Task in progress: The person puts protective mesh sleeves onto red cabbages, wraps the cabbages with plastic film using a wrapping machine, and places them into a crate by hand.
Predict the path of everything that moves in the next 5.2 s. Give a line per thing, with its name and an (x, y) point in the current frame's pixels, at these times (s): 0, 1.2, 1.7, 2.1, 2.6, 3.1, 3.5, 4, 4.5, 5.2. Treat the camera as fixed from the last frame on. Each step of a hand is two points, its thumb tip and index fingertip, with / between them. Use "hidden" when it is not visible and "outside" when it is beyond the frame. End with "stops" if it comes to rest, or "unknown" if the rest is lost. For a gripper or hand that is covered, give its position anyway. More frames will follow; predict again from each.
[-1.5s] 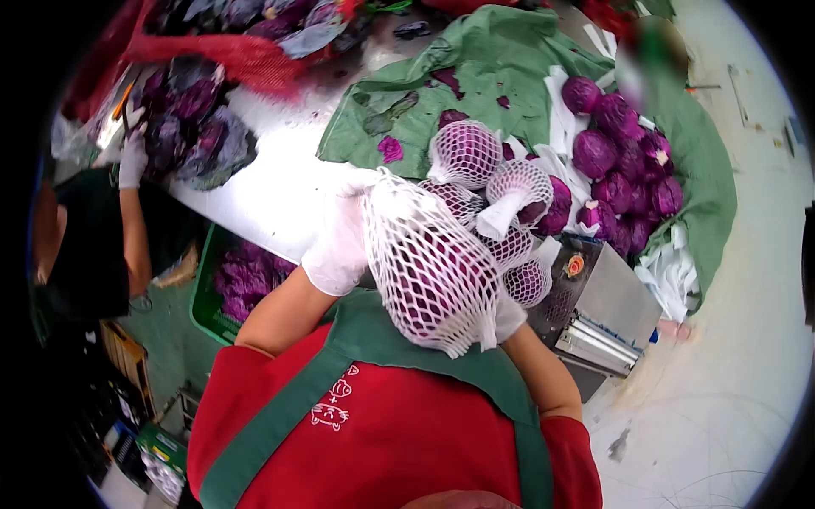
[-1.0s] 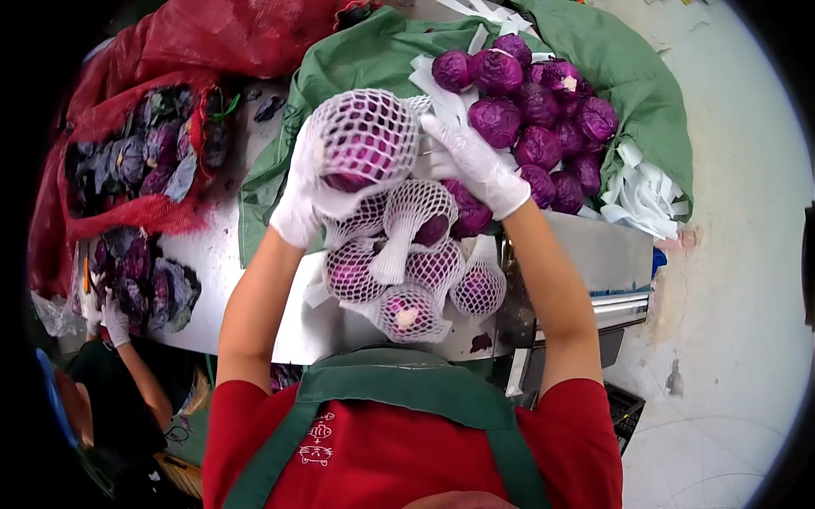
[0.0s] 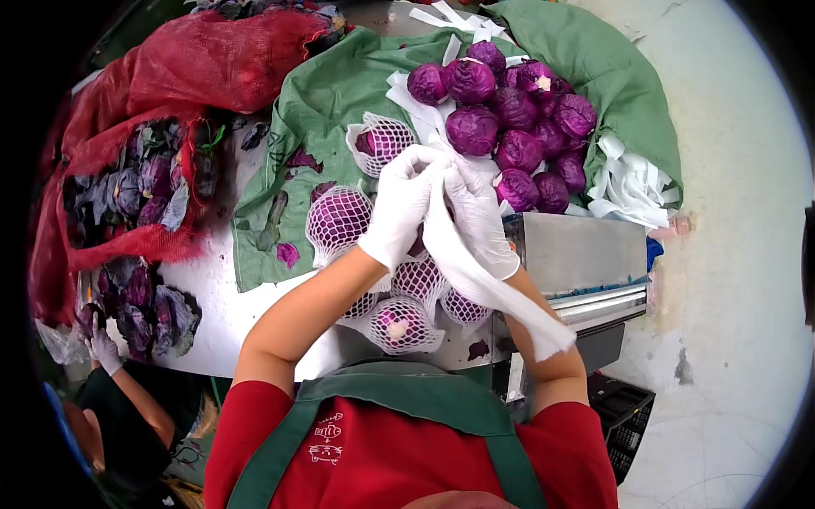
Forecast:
red cabbage: (470, 80) (470, 98) (392, 322) (439, 323) (492, 254) stops
white foam mesh sleeve: (469, 265) (473, 99) (397, 330) (438, 330) (492, 259) stops
white foam mesh sleeve: hidden hidden hidden hidden hidden (456, 224) (494, 223) (527, 151) (469, 125) (475, 118)
left hand: (445, 162)/(447, 164) (428, 66)/(452, 74) (331, 273)/(371, 263) (381, 271)/(398, 256) (489, 249)/(487, 234) (417, 169)/(421, 160) (472, 135)/(475, 123) (450, 105)/(456, 110) (429, 103)/(422, 113) (444, 97)/(457, 105)
right hand: (448, 164)/(434, 151) (495, 79)/(483, 74) (434, 270)/(429, 283) (462, 275)/(441, 272) (458, 175)/(467, 165) (443, 176)/(424, 178) (492, 152)/(485, 154) (482, 166)/(476, 158) (495, 125)/(489, 131) (504, 97)/(498, 100)

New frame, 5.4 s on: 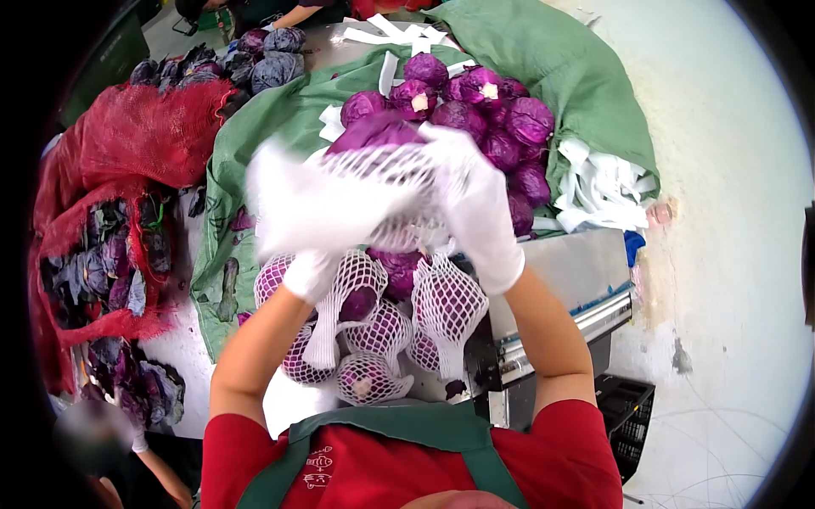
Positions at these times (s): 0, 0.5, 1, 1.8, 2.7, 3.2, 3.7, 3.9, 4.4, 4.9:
red cabbage: (382, 172) (339, 426) (360, 431) (419, 197) stops
white foam mesh sleeve: (363, 197) (337, 429) (359, 435) (420, 202) stops
red cabbage: hidden hidden hidden (241, 224) (241, 224) (241, 224) (241, 224) (241, 224) (210, 269) (257, 415)
white foam mesh sleeve: hidden hidden hidden hidden (385, 328) (338, 408) (238, 286) (248, 237) (231, 246) (282, 409)
left hand: (330, 166)/(362, 161) (297, 375)/(317, 360) (272, 396)/(300, 388) (400, 165)/(398, 165) (290, 352)/(269, 321) (227, 363)/(235, 359) (223, 318)/(225, 302) (217, 264)/(226, 269) (167, 284)/(186, 257) (176, 357)/(198, 372)
right hand: (433, 151)/(427, 133) (392, 405)/(364, 399) (402, 380)/(370, 378) (409, 165)/(407, 169) (329, 289)/(326, 290) (240, 367)/(231, 337) (224, 233)/(220, 251) (231, 220)/(243, 210) (218, 240)/(225, 231) (256, 379)/(244, 382)

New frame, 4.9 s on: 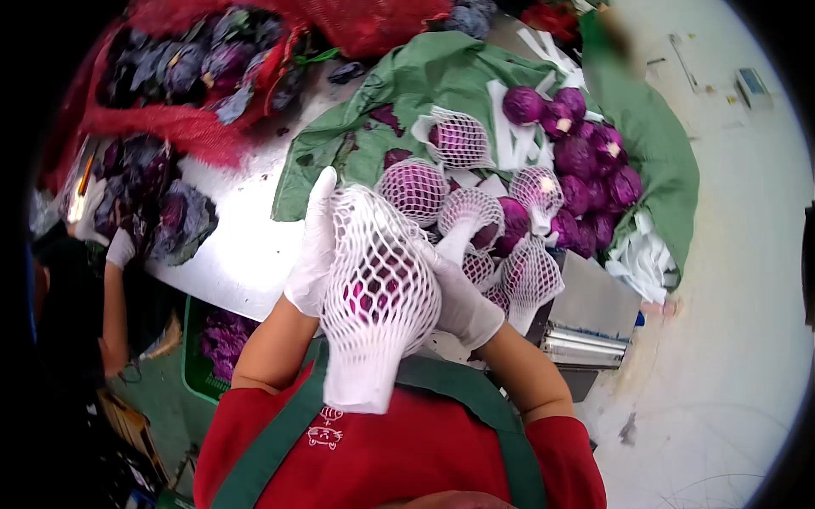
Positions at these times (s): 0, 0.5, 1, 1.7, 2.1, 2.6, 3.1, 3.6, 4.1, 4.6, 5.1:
red cabbage: (382, 280) (496, 169) (484, 163) hidden hidden hidden (467, 159) stops
white foam mesh sleeve: (378, 290) (493, 177) (477, 167) hidden hidden hidden (464, 161) stops
red cabbage: (522, 106) (522, 106) (522, 106) (522, 106) (522, 106) (522, 106) (522, 106) (535, 102) (503, 263) (456, 399) (537, 380)
white foam mesh sleeve: hidden hidden hidden (555, 223) (475, 175) (500, 156) (524, 114) (539, 101) (503, 248) (465, 399) (537, 384)
left hand: (331, 173)/(370, 200) (468, 108)/(487, 116) (505, 120)/(499, 124) (552, 165)/(551, 146) (535, 121)/(538, 135) (574, 128)/(571, 136) (517, 83)/(509, 78) (540, 73)/(538, 70) (503, 207)/(517, 204) (444, 339)/(461, 335) (495, 374)/(508, 379)
right hand: (409, 243)/(380, 241) (530, 126)/(515, 130) (516, 143)/(513, 136) (579, 174)/(567, 179) (559, 174)/(549, 172) (579, 128)/(570, 121) (532, 144)/(533, 136) (559, 103)/(547, 96) (563, 255)/(544, 261) (529, 339)/(499, 328) (542, 393)/(534, 360)

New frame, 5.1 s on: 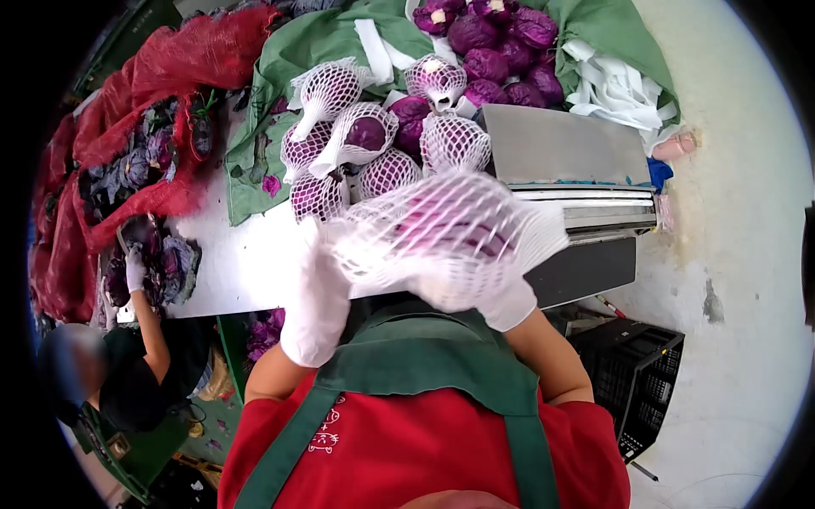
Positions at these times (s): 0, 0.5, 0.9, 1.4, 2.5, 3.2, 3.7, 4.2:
red cabbage: (448, 232) (604, 191) (598, 149) (598, 159) (667, 169) (621, 265) (614, 279) (584, 311)
white foam mesh sleeve: (443, 234) (596, 190) (600, 150) (600, 163) (669, 170) (620, 265) (612, 281) (584, 311)
sheet of clear plastic film: hidden hidden hidden hidden (664, 149) (614, 244) (611, 280) (588, 311)
left hand: (300, 215)/(346, 224) (608, 164)/(610, 154) (589, 124)/(565, 131) (610, 125)/(601, 116) (652, 146)/(637, 119) (618, 238)/(612, 257) (571, 278)/(581, 289) (582, 318)/(577, 306)
right hand: (473, 249)/(441, 211) (627, 217)/(615, 172) (619, 122)/(594, 127) (620, 136)/(600, 144) (692, 150)/(694, 146) (653, 250)/(622, 249) (648, 273)/(643, 286) (597, 293)/(589, 295)

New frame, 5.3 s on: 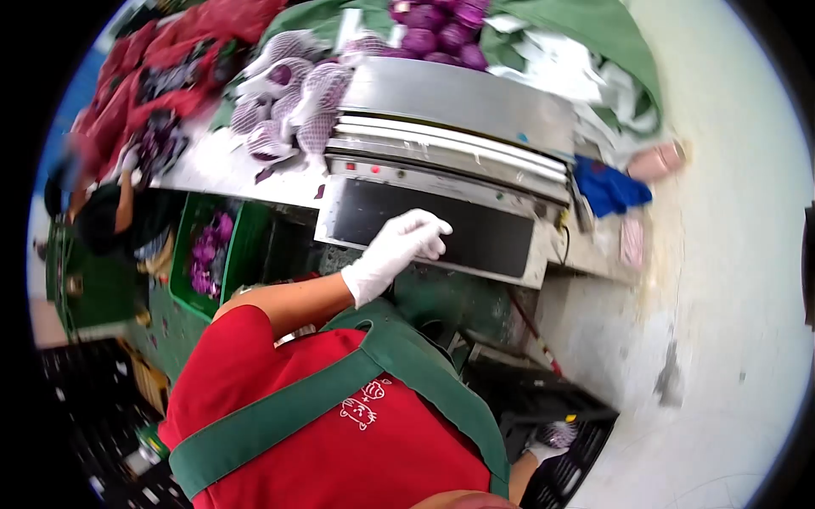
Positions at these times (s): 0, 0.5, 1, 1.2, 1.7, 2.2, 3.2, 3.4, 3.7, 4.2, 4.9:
red cabbage: (325, 93) (325, 93) (329, 61) (381, 32) (483, 90) (483, 90) (455, 211) (453, 220) (460, 229) (457, 294) (563, 383)
white foam mesh sleeve: (323, 97) (323, 97) (328, 64) (378, 36) (483, 94) (483, 94) (455, 212) (453, 220) (460, 230) (458, 294) (564, 384)
sheet of clear plastic film: hidden hidden hidden hidden hidden (469, 141) (438, 179) (436, 204) (434, 221) (456, 292) (563, 383)
left hand: (433, 224)/(443, 230) (315, 126)/(286, 100) (325, 70)/(302, 52) (368, 47)/(350, 22) (376, 103)/(405, 83) (390, 123)/(386, 124) (431, 164)/(450, 203) (362, 213)/(362, 213) (350, 189)/(361, 199) (436, 289)/(440, 281) (302, 118)/(288, 123)
right hand: (572, 437)/(571, 425) (483, 108)/(495, 73) (337, 65)/(336, 36) (387, 45)/(397, 4) (534, 141)/(524, 98) (549, 170)/(550, 170) (494, 186)/(466, 206) (500, 238)/(480, 240) (526, 240)/(510, 256) (472, 274)/(458, 272) (549, 370)/(581, 352)

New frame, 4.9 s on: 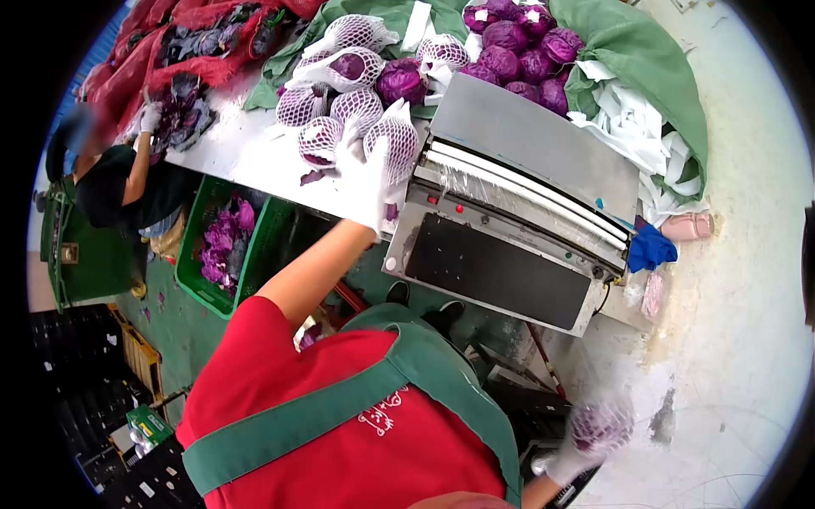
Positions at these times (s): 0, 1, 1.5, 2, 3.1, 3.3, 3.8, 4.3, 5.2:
red cabbage in white mesh sleeve: (391, 145) (455, 99) (557, 148) (548, 145) (521, 276) (524, 273) (483, 323) (497, 372) (552, 461)
red cabbage in white mesh sleeve: (321, 141) (321, 141) (321, 141) (321, 141) (321, 141) (321, 141) (321, 141) (321, 141) (393, 106)
sheet of clear plastic film: hidden hidden hidden (539, 194) (513, 261) (520, 271) (485, 323) (497, 373) (552, 461)
left hand: (400, 145)/(371, 139) (469, 94)/(461, 69) (504, 160)/(545, 135) (470, 167)/(475, 168) (478, 272)/(476, 266) (464, 238)/(465, 256) (474, 325)/(482, 319) (479, 315)/(487, 313) (374, 93)/(390, 87)
right hand: (588, 415)/(616, 403) (686, 315)/(685, 300) (600, 162)/(593, 144) (600, 231)/(601, 231) (558, 310)/(536, 302) (578, 313)/(560, 326) (498, 318)/(487, 321) (519, 341)/(464, 338) (575, 474)/(574, 478)

